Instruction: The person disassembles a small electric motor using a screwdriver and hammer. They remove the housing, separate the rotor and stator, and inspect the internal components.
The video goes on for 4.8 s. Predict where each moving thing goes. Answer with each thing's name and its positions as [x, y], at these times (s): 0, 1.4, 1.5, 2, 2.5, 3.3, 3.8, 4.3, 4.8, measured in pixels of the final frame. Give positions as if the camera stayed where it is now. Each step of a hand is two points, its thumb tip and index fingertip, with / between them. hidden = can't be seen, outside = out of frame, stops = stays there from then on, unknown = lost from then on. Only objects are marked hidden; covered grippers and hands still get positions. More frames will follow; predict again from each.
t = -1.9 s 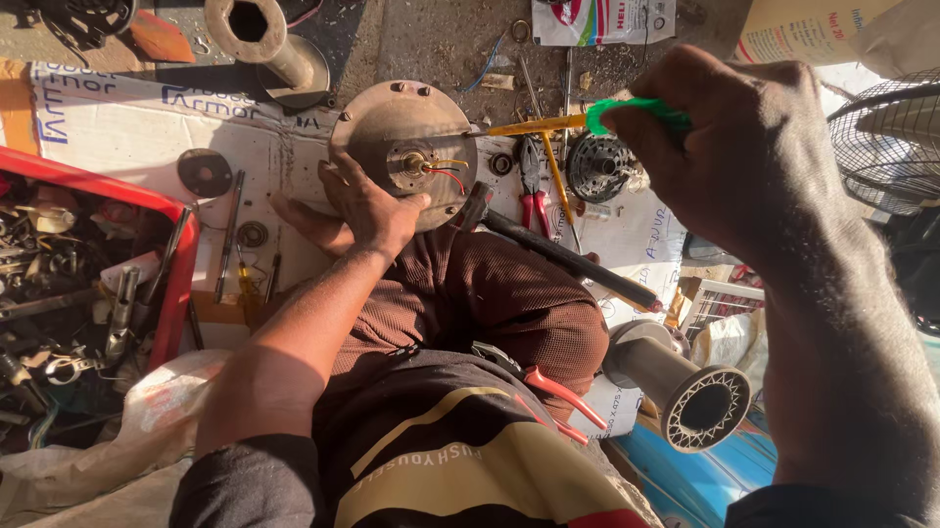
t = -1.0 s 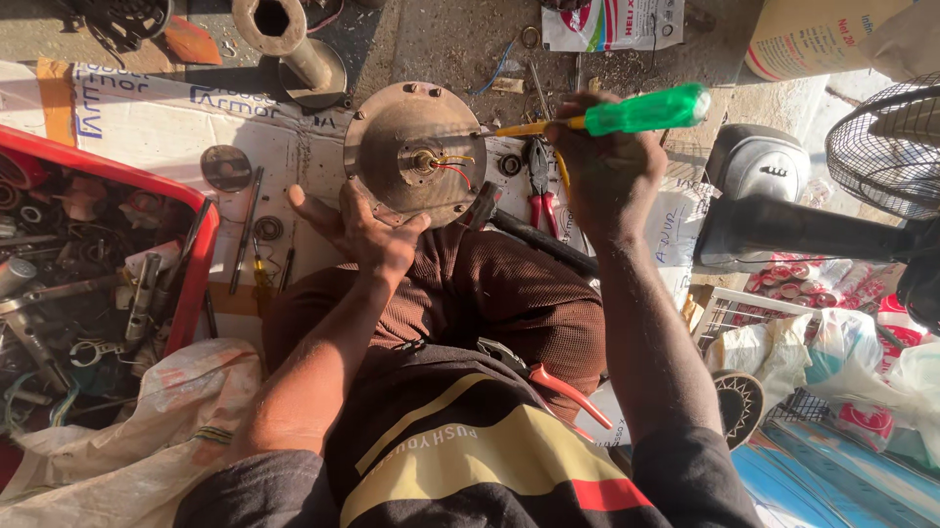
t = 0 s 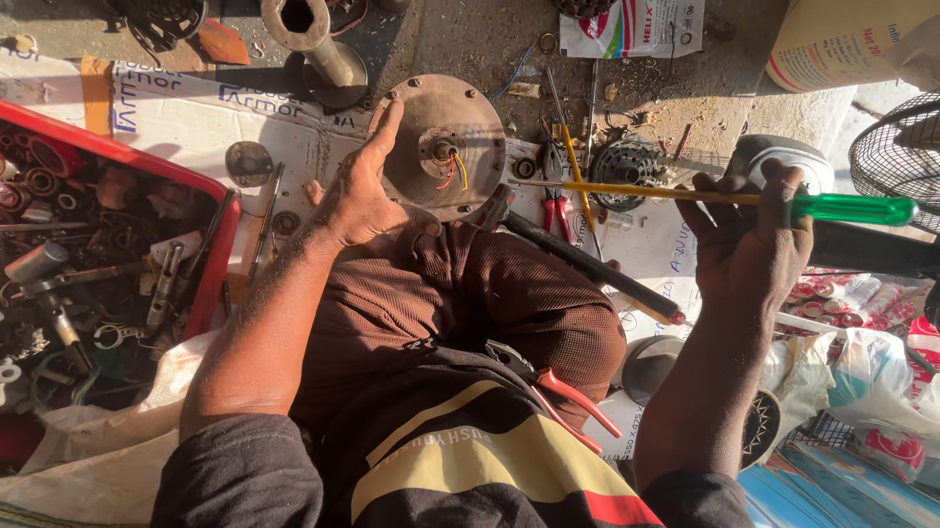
long green-handled screwdriver: [712, 197] [513, 277] [515, 273] [462, 332] [391, 377] [389, 385] [399, 367] [394, 377] [426, 308]
motor housing with copper stator and wires: [438, 148] [437, 174] stops
left hand: [438, 223]/[391, 94] [494, 384]/[500, 283] [493, 380]/[498, 259] [471, 365]/[445, 195] [449, 329]/[451, 189] [453, 313]/[454, 205] [493, 362]/[473, 207] [493, 389]/[507, 298] [477, 406]/[507, 343]
right hand: [797, 179]/[769, 162] [469, 278]/[477, 264] [478, 271]/[482, 249] [498, 319]/[465, 287] [478, 279]/[470, 260] [475, 267]/[474, 264] [489, 282]/[494, 259] [480, 292]/[483, 280] [463, 348]/[472, 323]

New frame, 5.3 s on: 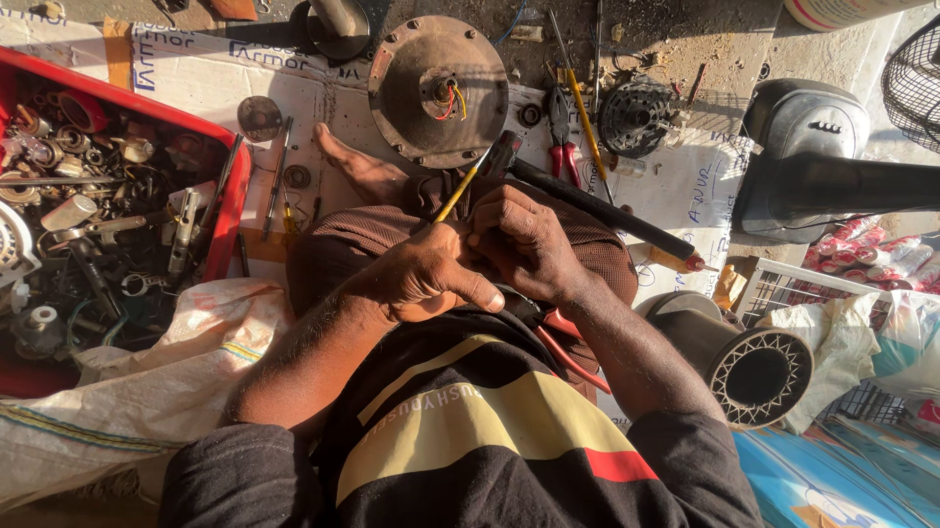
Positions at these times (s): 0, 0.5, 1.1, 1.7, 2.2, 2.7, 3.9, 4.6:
long green-handled screwdriver: [438, 221] [442, 216] [469, 180] [438, 235] [650, 83] [631, 9] outside outside
motor housing with copper stator and wires: [438, 92] [438, 92] [438, 92] [438, 92] [432, 53] [436, 44] [438, 66] [443, 60]
left hand: [485, 303]/[516, 264] [496, 312]/[513, 239] [487, 270]/[448, 147] [378, 152]/[356, 126] [470, 163]/[389, 113] [431, 128]/[386, 103] [411, 121]/[386, 105] [403, 69]/[401, 53]
right hand: [471, 243]/[481, 233] [481, 229]/[495, 224] [487, 222]/[481, 207] [421, 288]/[390, 287] [706, 62]/[758, 7] [665, 12]/outside outside outside

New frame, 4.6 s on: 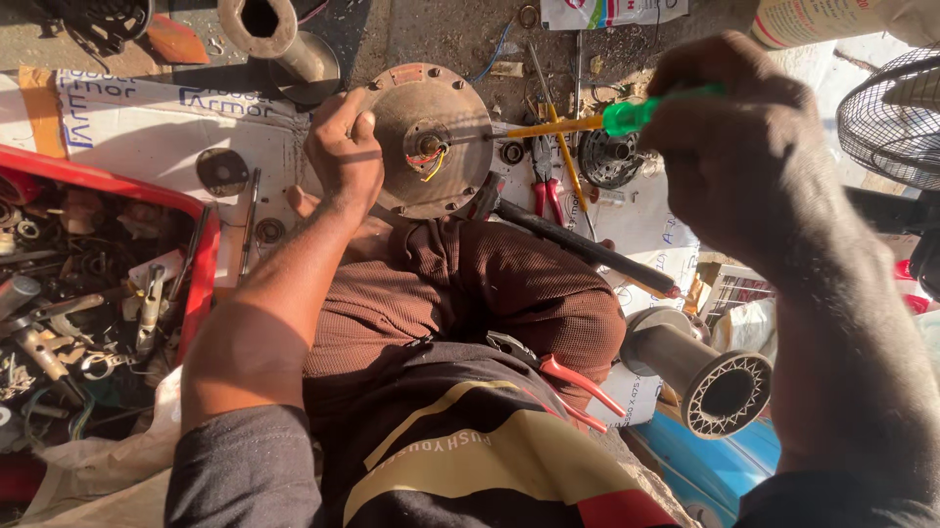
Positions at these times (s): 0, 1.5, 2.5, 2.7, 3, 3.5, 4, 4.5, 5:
long green-handled screwdriver: [602, 122] [635, 130] [615, 151] [705, 135] [586, 136] [549, 146] [559, 175] stops
handful of small dark screws: hidden hidden hidden hidden [376, 225] hidden hidden hidden [396, 238]
left hand: [365, 121]/[362, 103] [380, 96]/[370, 81] [367, 75]/[355, 79] [332, 136]/[333, 147] [390, 227]/[385, 208] [399, 220]/[389, 210] [407, 216]/[386, 208] [399, 223]/[386, 211] [381, 230]/[391, 223]
right hand: [666, 127]/[658, 128] [564, 146]/[584, 115] [556, 155]/[566, 139] [643, 148]/[652, 111] [591, 159]/[598, 139] [526, 165]/[527, 154] [489, 152]/[480, 133] [483, 147]/[486, 136] [411, 263]/[409, 240]

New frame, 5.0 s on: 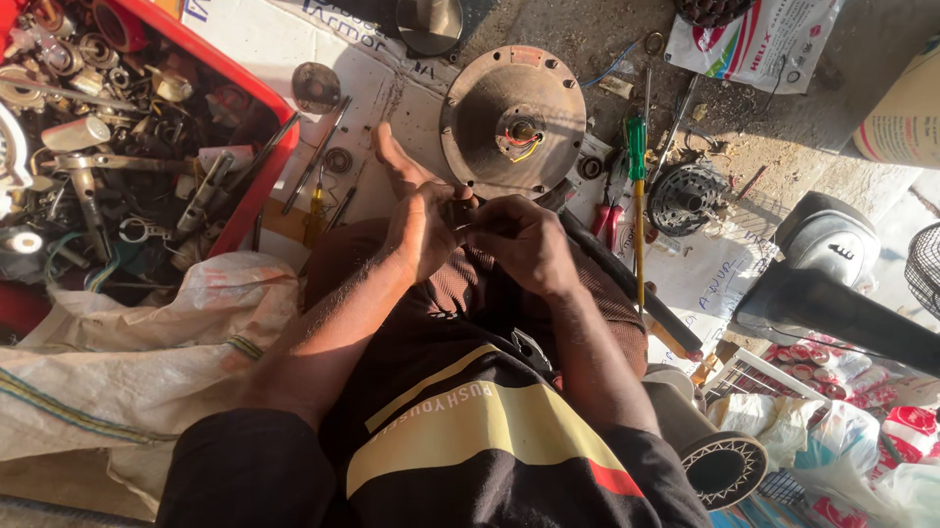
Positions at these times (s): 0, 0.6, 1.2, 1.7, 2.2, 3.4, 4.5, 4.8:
long green-handled screwdriver: [639, 213] [639, 213] [639, 213] [639, 213] [625, 160] [882, 317] [705, 393] [756, 303]
motor housing with copper stator and wires: [514, 122] [514, 122] [514, 133] [542, 128] [552, 134] [549, 149] [566, 124] [578, 77]
round metal motor cover: hidden hidden hidden [525, 160] [541, 165] [554, 182] [563, 168] [578, 131]
handful of small dark screws: [461, 211] [370, 142] [344, 135] stops
left hand: [449, 198]/[460, 196] [345, 125]/[350, 125] [470, 115]/[440, 92] [477, 98]/[476, 105] [545, 134]/[492, 100] [564, 149]/[504, 115] [587, 122]/[529, 91] [597, 99]/[557, 82]
right hand: [471, 239]/[477, 218] [561, 236]/[563, 226] [585, 158]/[590, 144] [548, 186]/[622, 134] [619, 160]/[626, 159] outside outside outside/[901, 473]

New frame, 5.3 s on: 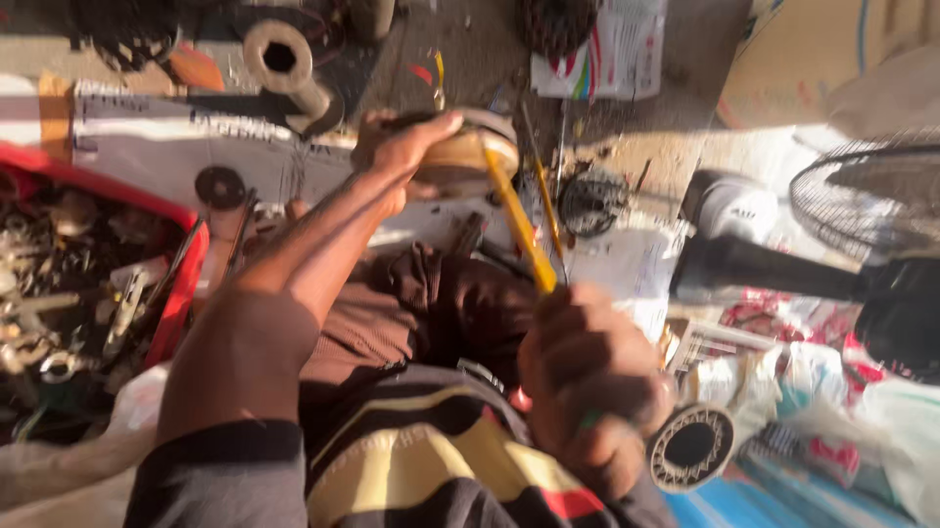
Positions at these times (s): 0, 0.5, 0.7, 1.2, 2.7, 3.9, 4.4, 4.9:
long green-handled screwdriver: [540, 268] [527, 119] [787, 130] [768, 206] [642, 187] stops
motor housing with copper stator and wires: [455, 123] [434, 23] [432, 29] [432, 29] [432, 29] [432, 29] [432, 29] [492, 7]
round metal motor cover: [463, 161] [464, 136] [468, 185] [443, 183] [434, 247] [499, 212] [625, 102] [616, 118]
reddish rotor ring: hidden [433, 28] [438, 25] [438, 25] [438, 25] [438, 25] [438, 25] [506, 3]
left hand: [453, 100]/[439, 111] [441, 110]/[450, 109] [464, 137]/[457, 125] [433, 150]/[358, 131] [390, 286]/[381, 241] [375, 266]/[350, 239] [395, 143]/[363, 129] [449, 53]/[429, 55]
right hand: [633, 379]/[572, 370] [735, 275]/[660, 257] outside/[884, 254] [852, 264]/[868, 229] [591, 233]/[574, 221] [553, 249]/[550, 239] [625, 141]/[620, 134] [574, 173]/[566, 172]

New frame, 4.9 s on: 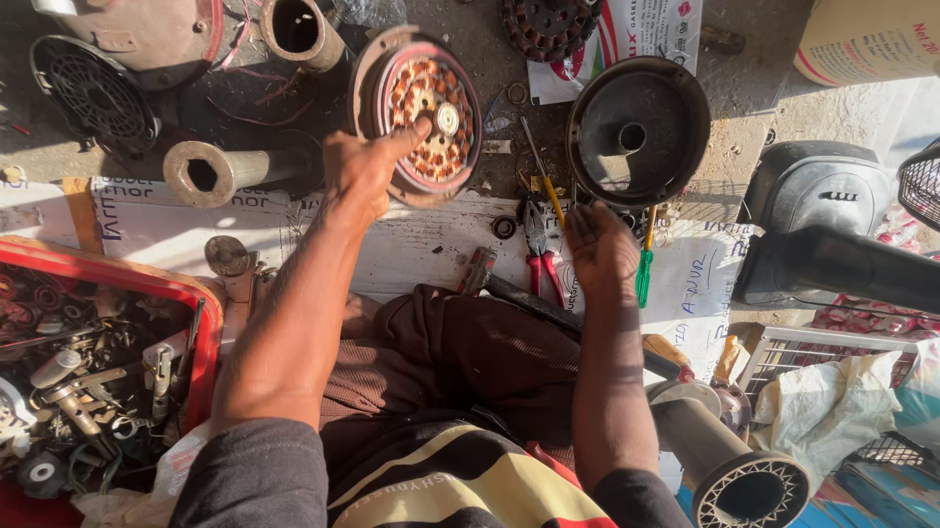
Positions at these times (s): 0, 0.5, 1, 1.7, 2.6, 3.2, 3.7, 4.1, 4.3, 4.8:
motor housing with copper stator and wires: [419, 117] [398, 221] [411, 214] [420, 218] [422, 217] [399, 223] [396, 211] [406, 212] [425, 209] [440, 215]
reddish rotor ring: [427, 117] [409, 230] [423, 221] [430, 225] [438, 227] [454, 271] [552, 246] [544, 240] [526, 238] [517, 243]
left hand: [424, 121]/[409, 121] [423, 244]/[396, 213] [427, 197]/[403, 219] [437, 192]/[403, 210] [443, 188]/[399, 204] [391, 172]/[383, 229] [395, 154]/[353, 178] [428, 165]/[405, 199] [454, 177]/[429, 212] [475, 205]/[440, 190]
right hand: [599, 204]/[592, 202] [419, 279]/[441, 222] [413, 245]/[425, 219] [475, 224]/[416, 283] [480, 210]/[448, 219] [476, 242]/[457, 219] [630, 246]/[540, 198] [616, 233]/[529, 211] [595, 228]/[539, 230] [545, 262]/[546, 258]

